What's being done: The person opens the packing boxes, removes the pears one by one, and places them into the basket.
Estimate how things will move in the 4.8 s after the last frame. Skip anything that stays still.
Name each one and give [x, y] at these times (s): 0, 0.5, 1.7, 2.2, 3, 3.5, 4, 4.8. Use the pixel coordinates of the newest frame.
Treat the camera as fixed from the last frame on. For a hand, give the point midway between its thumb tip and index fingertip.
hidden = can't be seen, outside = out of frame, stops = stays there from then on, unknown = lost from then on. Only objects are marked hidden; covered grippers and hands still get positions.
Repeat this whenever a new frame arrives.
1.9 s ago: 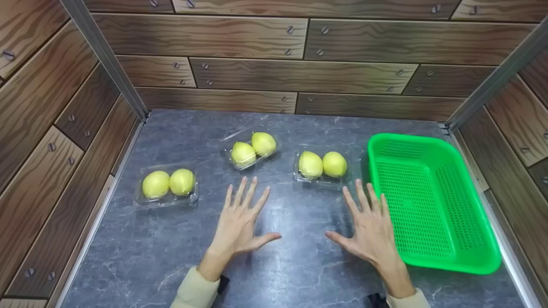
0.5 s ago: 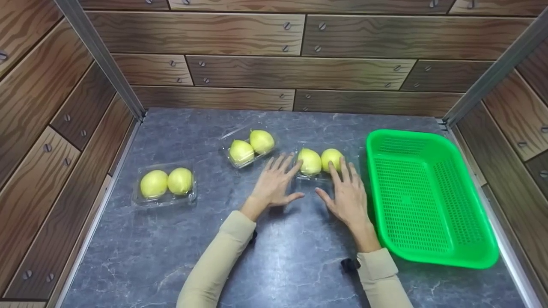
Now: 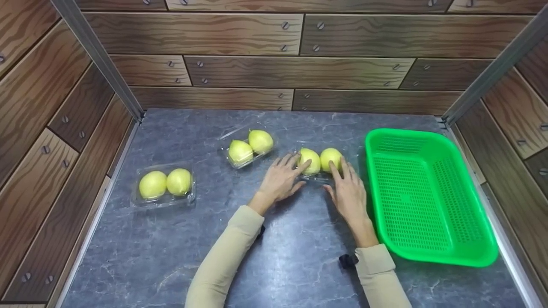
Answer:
clear plastic clamshell box: [319, 163] [319, 164] [310, 172] [305, 177] [300, 185] [296, 191] [292, 196] [289, 201]
yellow-green pear: [331, 160] [332, 160] [323, 169] [317, 174] [312, 181] [307, 187] [303, 193] [300, 197]
yellow-green pear: [308, 161] [308, 161] [299, 171] [293, 177] [288, 184] [283, 190] [279, 196] [275, 200]
left hand: [315, 175] [314, 175] [305, 185] [299, 191] [293, 201] [288, 207] [283, 214] [279, 218]
right hand: [333, 177] [336, 178] [328, 188] [324, 194] [318, 202] [313, 209] [310, 216] [307, 222]

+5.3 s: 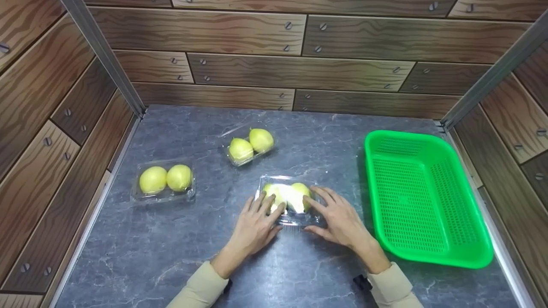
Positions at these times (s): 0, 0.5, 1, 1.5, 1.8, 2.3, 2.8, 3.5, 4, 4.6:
left hand: [291, 218] [295, 217] [291, 217] [287, 219] [285, 218] [279, 214] [261, 213] [267, 221] [273, 220] [275, 220]
right hand: [311, 215] [311, 215] [310, 217] [308, 222] [307, 225] [308, 226] [320, 220] stops

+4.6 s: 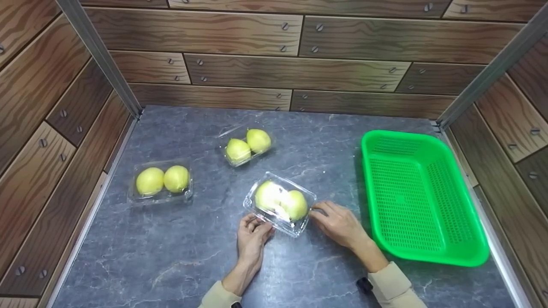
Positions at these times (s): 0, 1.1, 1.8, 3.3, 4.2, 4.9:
right hand: [318, 217] [317, 217] [317, 218] [314, 216] [309, 224] [306, 229]

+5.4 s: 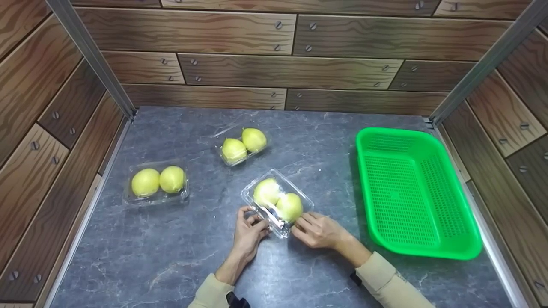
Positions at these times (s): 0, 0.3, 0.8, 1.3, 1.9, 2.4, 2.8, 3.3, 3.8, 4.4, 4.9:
clear plastic clamshell box: [277, 202] [278, 202] [278, 202] [277, 202] [278, 201] [281, 198] [283, 196] [285, 193] [286, 191] [288, 188] [288, 186]
left hand: [271, 218] [271, 218] [272, 218] [272, 220] [272, 221] [266, 217] [255, 208] [252, 200] [255, 199] [257, 203] [258, 208]
right hand: [302, 229] [303, 227] [304, 225] [307, 220] [320, 206] [327, 200] [331, 195] [334, 190] [335, 185] [335, 179] [333, 173]

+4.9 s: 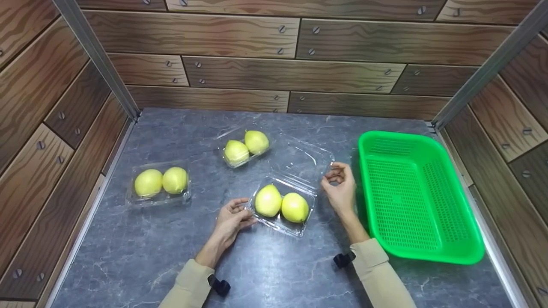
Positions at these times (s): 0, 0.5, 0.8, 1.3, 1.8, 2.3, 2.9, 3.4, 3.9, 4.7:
clear plastic clamshell box: [289, 188] [289, 187] [289, 187] [290, 188] [291, 189] [290, 190] [290, 191] [290, 191] [295, 196] [298, 197]
yellow-green pear: [295, 207] [297, 207] [298, 207] [300, 207] [301, 208] [300, 207] [301, 207] [301, 207] [308, 210] [312, 204]
yellow-green pear: [268, 201] [269, 204] [271, 205] [273, 207] [273, 206] [274, 206] [274, 206] [274, 207] [280, 210] [286, 209]
left hand: [260, 210] [263, 214] [264, 216] [269, 219] [269, 219] [269, 219] [264, 206] [269, 206] [274, 210] [280, 210]
right hand: [335, 176] [332, 171] [330, 170] [329, 172] [328, 179] [327, 188] [327, 198] [327, 198] [332, 199] [335, 192]

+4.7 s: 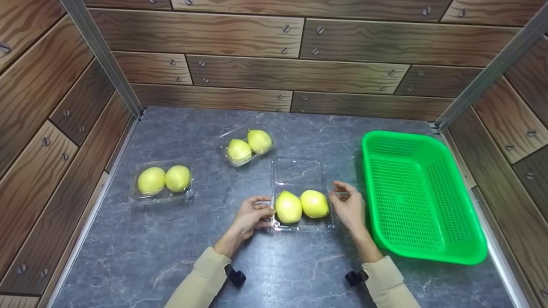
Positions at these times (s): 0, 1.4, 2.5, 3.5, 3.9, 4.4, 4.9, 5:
yellow-green pear: [314, 204] [313, 203] [314, 201] [330, 198] [344, 196] [368, 185] [398, 170] [399, 171]
right hand: [338, 191] [315, 210] [316, 208] [332, 206] [346, 204] [370, 193] [397, 177] [399, 176]

